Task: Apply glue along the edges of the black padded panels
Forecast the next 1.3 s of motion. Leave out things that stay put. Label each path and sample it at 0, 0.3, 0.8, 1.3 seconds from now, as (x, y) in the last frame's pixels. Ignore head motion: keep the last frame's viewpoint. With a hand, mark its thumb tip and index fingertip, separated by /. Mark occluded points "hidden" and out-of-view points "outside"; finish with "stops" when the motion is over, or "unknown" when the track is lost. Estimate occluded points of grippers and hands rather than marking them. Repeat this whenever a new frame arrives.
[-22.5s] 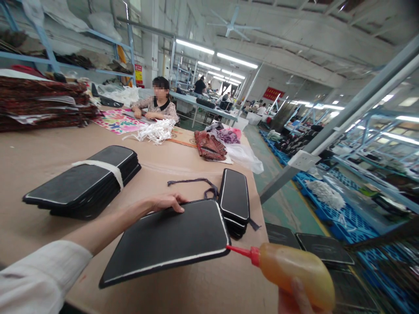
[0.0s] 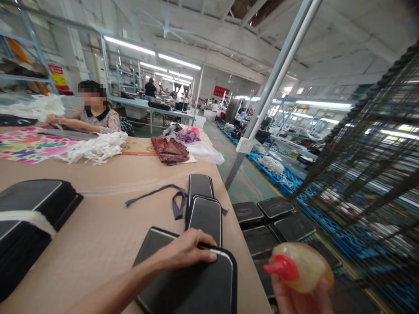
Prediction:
glue squeeze bottle with red nozzle: (300, 267) (312, 261) (304, 260) (283, 249)
black padded panel: (193, 283) (190, 296) outside outside
left hand: (217, 262)/(217, 261) (219, 268)/(222, 264) (226, 308)/(231, 312) (220, 306)/(225, 310)
right hand: (324, 277)/(305, 260) (331, 271)/(313, 254) (317, 269)/(300, 232) (291, 259)/(275, 226)

